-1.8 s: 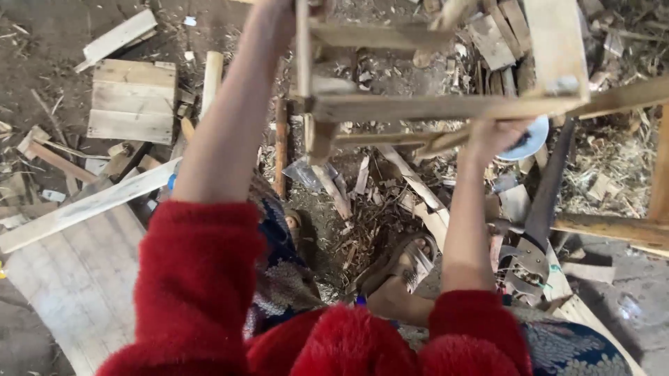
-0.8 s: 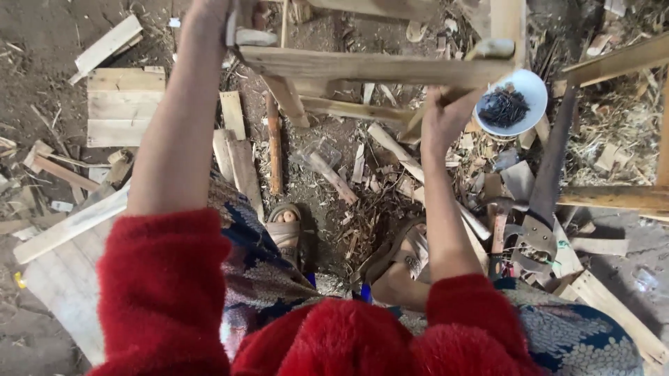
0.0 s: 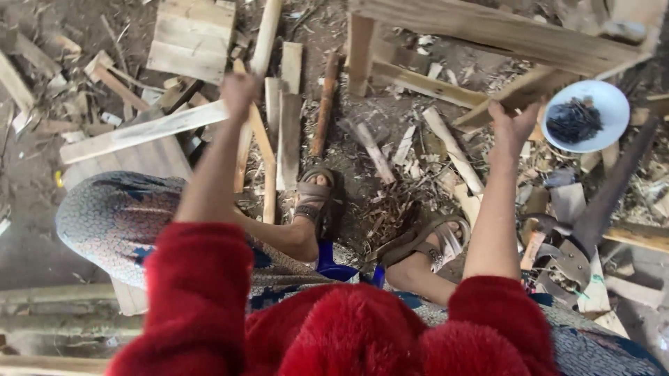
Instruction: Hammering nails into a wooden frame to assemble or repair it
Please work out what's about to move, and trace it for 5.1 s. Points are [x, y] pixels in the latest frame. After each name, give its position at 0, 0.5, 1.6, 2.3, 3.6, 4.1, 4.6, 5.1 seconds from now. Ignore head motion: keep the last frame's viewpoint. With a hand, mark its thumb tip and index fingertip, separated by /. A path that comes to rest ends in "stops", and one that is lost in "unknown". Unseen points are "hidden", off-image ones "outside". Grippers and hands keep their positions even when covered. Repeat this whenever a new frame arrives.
wooden stool frame: [486, 44] [486, 44] [486, 44] [486, 44] [486, 44] [486, 44] outside outside
light wooden slat with nails: [292, 71] [292, 71] [295, 77] [317, 37] outside [634, 124] [613, 36] [592, 20]
grey-brown wooden plank: [290, 141] [313, 124] [248, 101] stops
left hand: [255, 72]/[257, 91] [311, 149]/[307, 144] [298, 88]/[293, 75] outside/[300, 12] [506, 256]/[593, 245] [463, 158]/[473, 130] [481, 118]/[492, 103] [496, 120]/[491, 109]
right hand: [492, 101]/[544, 97] [486, 121]/[514, 116] [464, 179]/[470, 175] [424, 127]/[419, 126] [645, 225]/[628, 187] [593, 155]/[570, 153] [572, 66]/[571, 61] [547, 63]/[554, 56]

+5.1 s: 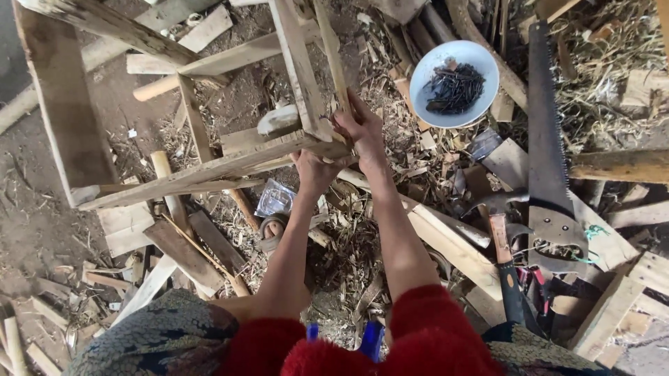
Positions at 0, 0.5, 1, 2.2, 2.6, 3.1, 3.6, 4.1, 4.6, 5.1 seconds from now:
wooden stool frame: [193, 115] [190, 119] [193, 132] [203, 131] [199, 130] [200, 129] [200, 129] [202, 128] [189, 156] [189, 156]
light wooden slat with nails: [332, 57] [337, 66] [339, 85] [341, 91] [342, 85] [344, 83] [343, 84] [342, 85] [412, 97] [364, 215]
left hand: [355, 159]/[345, 152] [351, 153]/[341, 151] [353, 161]/[348, 157] [354, 157]/[348, 147] [354, 155]/[350, 152] [354, 155]/[349, 151] [357, 158]/[352, 152] [358, 157]/[352, 149] [334, 171]/[316, 151] [316, 348]/[285, 258]
right hand: [334, 109]/[348, 86] [334, 110]/[345, 89] [338, 113]/[344, 91] [336, 112]/[346, 90] [343, 106]/[347, 83] [337, 116]/[349, 85] [339, 114]/[349, 86] [340, 116]/[348, 86] [430, 172]/[403, 166] [409, 238]/[390, 217]

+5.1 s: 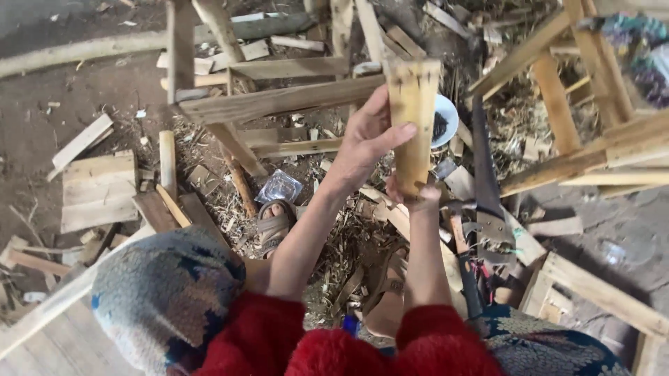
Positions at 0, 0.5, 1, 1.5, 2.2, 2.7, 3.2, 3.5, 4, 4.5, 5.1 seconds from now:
light wooden slat with nails: [414, 120] [426, 132] [374, 127] [435, 93] [478, 112] [468, 121] [474, 124] [456, 120] [493, 120] [505, 122] [516, 133]
left hand: [417, 137]/[410, 80] [410, 144]/[432, 123] [429, 159]/[470, 162] [439, 188]/[475, 197] [452, 214]/[450, 181] [439, 207]/[434, 196] [437, 193]/[434, 196] [439, 197]/[438, 196] [429, 184]/[423, 174] [433, 186]/[432, 167] [409, 164]/[425, 155]
right hand: [414, 184]/[403, 166] [420, 158]/[417, 134] [505, 155]/[461, 130] [473, 156]/[462, 114] [483, 131]/[465, 109] [470, 130]/[462, 108] [480, 135]/[480, 110] [459, 137]/[463, 108] [485, 139]/[479, 107] [490, 138]/[493, 127] [482, 133]/[512, 131]

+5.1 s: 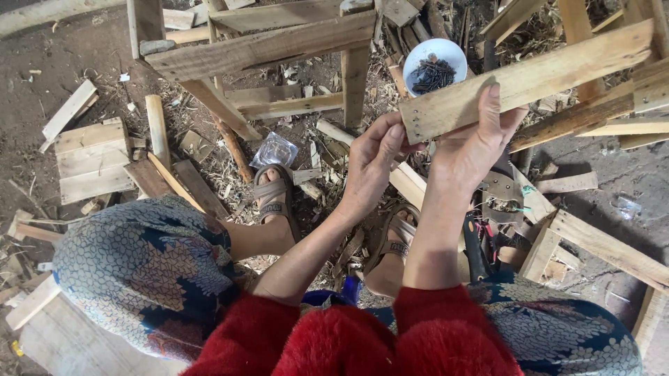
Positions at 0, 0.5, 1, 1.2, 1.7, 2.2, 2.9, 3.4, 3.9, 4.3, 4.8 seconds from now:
light wooden slat with nails: [526, 81] [477, 87] [444, 82] [446, 73] [369, 101] [319, 70] [249, 74] [240, 61] [284, 68] [300, 74] [265, 80]
claw hammer with black grip: [471, 238] [471, 238] [471, 238] [471, 238] [471, 238] [471, 238] [400, 165] [332, 160] [392, 119] [393, 113] [400, 113]
left hand: [398, 125]/[418, 113] [405, 129]/[418, 125] [416, 141]/[424, 144] [414, 148]/[421, 149] [379, 180]/[397, 158] [340, 74]/[363, 106] [221, 43]/[269, 65] [241, 37]/[270, 66] [282, 36]/[301, 79] [302, 55]/[320, 94] [266, 62]/[296, 96]
right hand: [486, 83]/[523, 80] [469, 79]/[477, 76] [454, 77]/[444, 82] [445, 72]/[441, 80] [376, 149]/[369, 125] [460, 198]/[469, 196] [439, 173]/[433, 156] [457, 99]/[459, 95] [436, 61]/[435, 110] [419, 59]/[424, 112] [461, 59]/[446, 105]

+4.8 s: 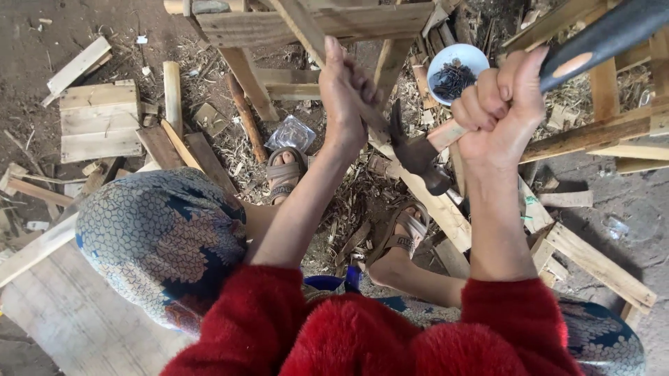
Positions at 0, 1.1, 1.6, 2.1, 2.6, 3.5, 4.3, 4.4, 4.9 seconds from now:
light wooden slat with nails: [326, 57] [383, 96] [381, 103] [380, 105] [385, 121] [401, 71] [403, 48] [391, 41] [342, 40]
claw hammer with black grip: [502, 96] [458, 129] [510, 134] [515, 138] [525, 122] [537, 56] outside outside outside
left hand: [332, 39]/[353, 77] [389, 88]/[396, 127] [405, 100]/[403, 120] [398, 116]/[394, 121] [420, 159]/[411, 148] [441, 121]/[433, 106] [439, 95]/[432, 93] [431, 88]/[427, 89] [345, 34]/[371, 46]
right hand: [541, 58]/[512, 101] [495, 102]/[477, 135] [562, 80]/[557, 74] [539, 80]/[548, 85] [567, 62]/[567, 87] [478, 81]/[457, 92] [470, 77]/[472, 79] [473, 73]/[472, 75] [522, 26]/[511, 42]

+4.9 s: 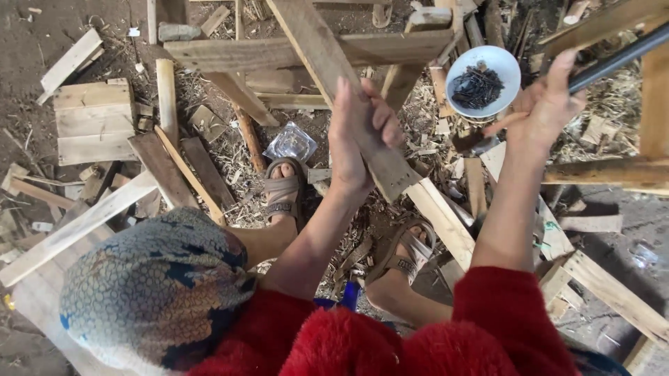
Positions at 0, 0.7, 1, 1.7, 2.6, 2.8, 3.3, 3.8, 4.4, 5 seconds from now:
light wooden slat with nails: [340, 89] [311, 147] [299, 142] [290, 163] [331, 144] [339, 148] [340, 150] [337, 153] [316, 157] [319, 162]
claw hammer with black grip: [549, 99] [576, 181] [581, 182] [555, 177] [519, 228] [502, 210] [494, 218] [514, 234] [533, 213] [501, 207]
left hand: [343, 86]/[376, 93] [320, 140]/[350, 171] [299, 148]/[346, 148] [324, 151]/[335, 155] [333, 126]/[348, 153] [345, 131]/[360, 164] [349, 138]/[363, 170] [355, 149]/[361, 180] [356, 164]/[345, 177] [357, 179]/[343, 172]
right hand: [572, 58]/[554, 70] outside/[594, 160] outside/[609, 124] [668, 169]/[607, 138] [625, 224]/[557, 189] [565, 194]/[513, 180] [558, 209]/[504, 189] [614, 240]/[548, 200] [649, 227]/[584, 185] [593, 194]/[539, 169]

